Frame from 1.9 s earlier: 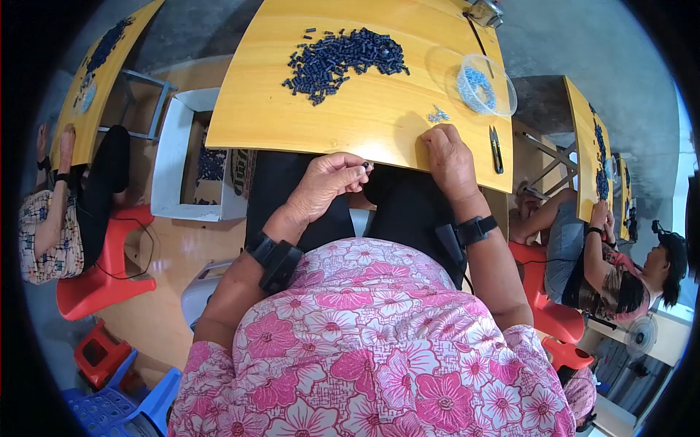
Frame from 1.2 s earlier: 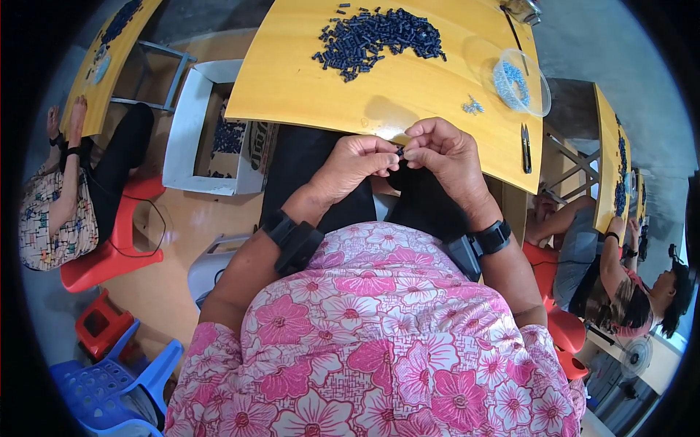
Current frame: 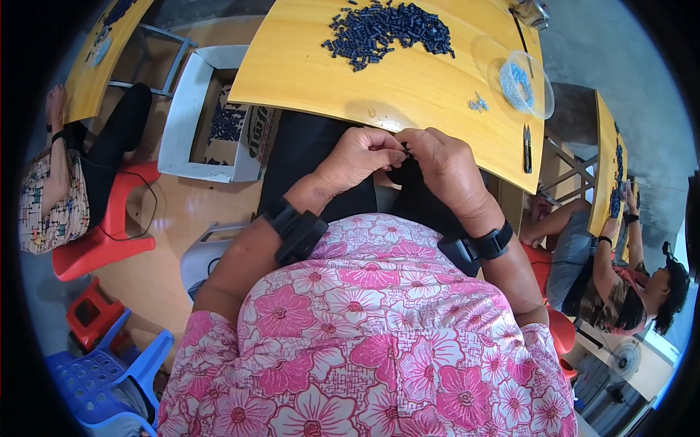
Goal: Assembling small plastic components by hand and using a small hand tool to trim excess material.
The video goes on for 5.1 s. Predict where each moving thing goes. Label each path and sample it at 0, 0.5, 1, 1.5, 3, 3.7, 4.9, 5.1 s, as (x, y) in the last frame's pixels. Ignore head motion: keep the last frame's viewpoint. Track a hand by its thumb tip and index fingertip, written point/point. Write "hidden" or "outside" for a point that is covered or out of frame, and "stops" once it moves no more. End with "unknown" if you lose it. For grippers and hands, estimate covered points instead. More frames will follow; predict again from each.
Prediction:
dark blue plastic tube: (406, 150) (403, 144) (406, 159) (407, 149) (400, 148) (432, 160) (443, 180) (444, 181)
left hand: (401, 156)/(404, 155) (397, 144)/(400, 149) (398, 156)/(405, 154) (400, 156)/(407, 153) (393, 155)/(400, 156) (429, 170)/(430, 168) (433, 189)/(437, 185) (432, 189)/(435, 184)
right hand: (417, 156)/(405, 141) (419, 150)/(413, 139) (415, 157)/(406, 150) (393, 79)/(395, 70) (405, 107)/(401, 96) (468, 143)/(451, 136) (463, 169)/(456, 164) (462, 171)/(454, 164)

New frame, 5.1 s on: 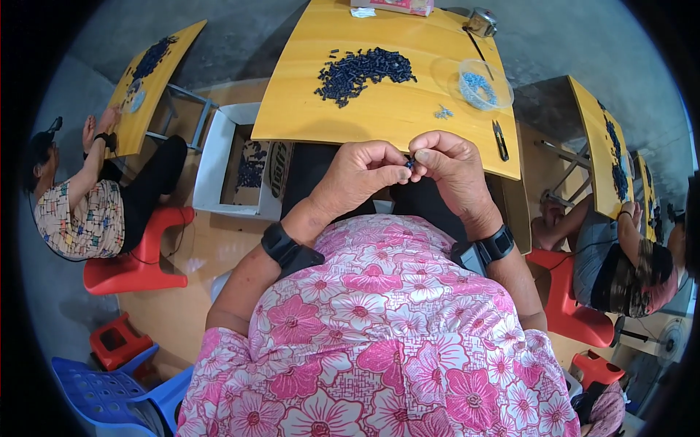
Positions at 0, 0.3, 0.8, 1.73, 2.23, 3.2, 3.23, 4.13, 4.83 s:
dark blue plastic tube: (409, 165) (409, 163) (408, 164) (398, 153) (400, 159) stops
left hand: (403, 175)/(405, 171) (401, 174)/(403, 170) (403, 173)/(404, 172) (394, 159)/(399, 161) (397, 166)/(402, 166) stops
right hand: (419, 152)/(412, 149) (420, 154)/(411, 149) (414, 155)/(409, 150) (414, 147)/(400, 141) (411, 154)/(400, 151) (407, 145)/(395, 167) (407, 146)/(396, 167) (409, 146)/(397, 169) (406, 155)/(396, 152)

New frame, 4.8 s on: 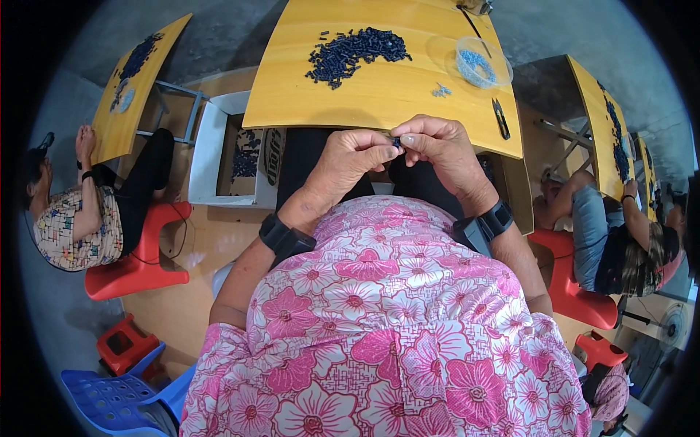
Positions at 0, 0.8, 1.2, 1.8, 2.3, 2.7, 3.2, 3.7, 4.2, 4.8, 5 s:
dark blue plastic tube: (396, 142) (394, 144) (396, 145) (396, 144) (394, 141) (392, 141) (392, 136) (389, 137) (391, 137) (496, 147) (513, 160)
left hand: (394, 152)/(396, 153) (392, 153)/(392, 157) (393, 154)/(393, 157) (394, 153)/(395, 154) (391, 151)/(389, 147) (386, 148)/(386, 141) (394, 155)/(393, 126) (407, 150)/(402, 123) (405, 146)/(405, 125) (392, 155)/(394, 128) (389, 154)/(395, 134)
right hand: (405, 137)/(394, 134) (402, 139)/(391, 136) (402, 140)/(394, 138) (403, 140)/(394, 138) (405, 129)/(394, 150) (401, 131)/(390, 152) (399, 136)/(390, 144) (393, 144)/(389, 135) (396, 143)/(391, 135) (496, 153)/(489, 139) (510, 165)/(507, 149)

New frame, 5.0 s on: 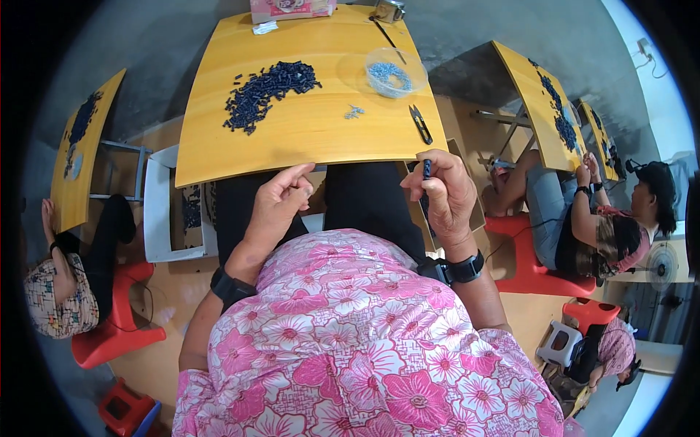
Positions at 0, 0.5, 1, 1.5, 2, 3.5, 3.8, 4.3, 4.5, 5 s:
dark blue plastic tube: (427, 168) (454, 180) (464, 184) hidden hidden hidden hidden hidden hidden hidden
left hand: (307, 190)/(312, 168) (307, 192)/(312, 173) (299, 189)/(302, 172) (307, 194)/(310, 178) (308, 187)/(317, 179) (319, 190)/(330, 187) stops
right hand: (424, 175)/(419, 159) (458, 191)/(444, 168) (466, 190)/(457, 175) (460, 190)/(464, 184) (381, 131)/(376, 126) (280, 112)/(270, 103) (273, 116)/(269, 111) (275, 105)/(273, 103) (271, 108)/(266, 102) (276, 109)/(272, 107)

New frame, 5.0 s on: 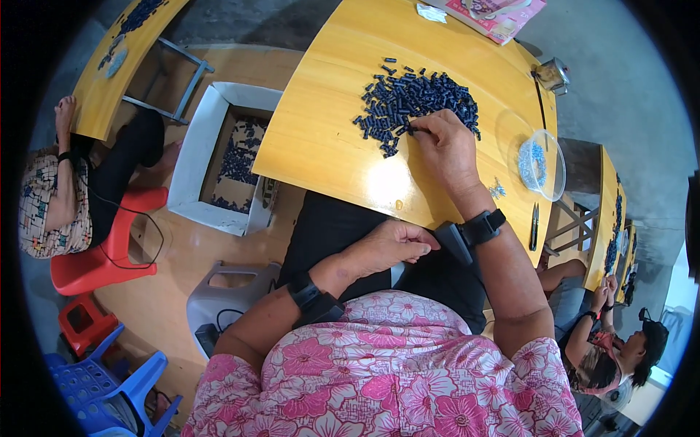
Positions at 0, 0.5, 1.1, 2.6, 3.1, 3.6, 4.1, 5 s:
dark blue plastic tube: hidden hidden hidden (409, 138) (431, 171) (433, 177) (438, 191) (449, 258)
left hand: (426, 251)/(435, 248) (426, 251)/(436, 247) (426, 250)/(435, 247) (426, 251)/(435, 248) (423, 249)/(432, 246) (419, 255)/(425, 255) (413, 246)/(421, 242) (442, 262)/(445, 256)
right hand: (422, 133)/(417, 128) (420, 141)/(418, 137) (419, 133)/(414, 126) (419, 143)/(412, 135) (439, 178)/(435, 171) (445, 187)/(441, 180) (443, 199)/(439, 188) (451, 262)/(452, 255)

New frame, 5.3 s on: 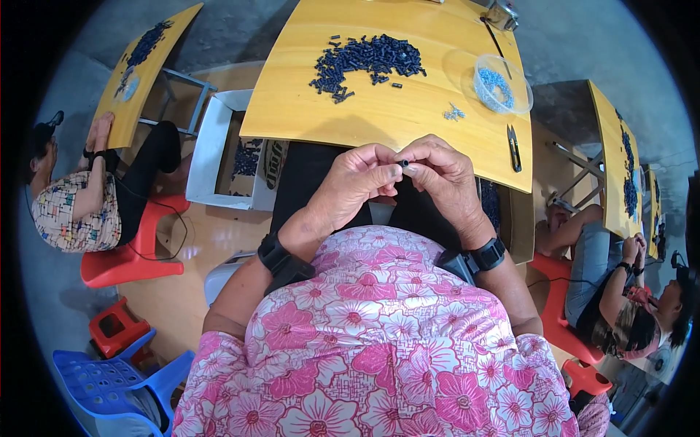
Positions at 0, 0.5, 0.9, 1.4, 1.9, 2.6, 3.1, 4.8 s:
dark blue plastic tube: (402, 164) (401, 162) (402, 159) (396, 167) (389, 171) (387, 173) (388, 172) (396, 167)
tiny light blue plastic pin: hidden hidden hidden hidden hidden (454, 125) (449, 133) (398, 163)
left hand: (394, 166)/(399, 166) (394, 167)/(395, 162) (394, 165)/(398, 166) (391, 168)/(395, 169) (383, 172)/(386, 174) (382, 174)/(384, 175) (383, 174)/(385, 175) (391, 171)/(393, 175)
right hand: (407, 170)/(402, 162) (411, 165)/(404, 159) (410, 162)/(404, 156) (402, 169)/(399, 166) (462, 131)/(465, 127) (462, 132)/(462, 127) (459, 136)/(458, 130) (407, 168)/(404, 157)

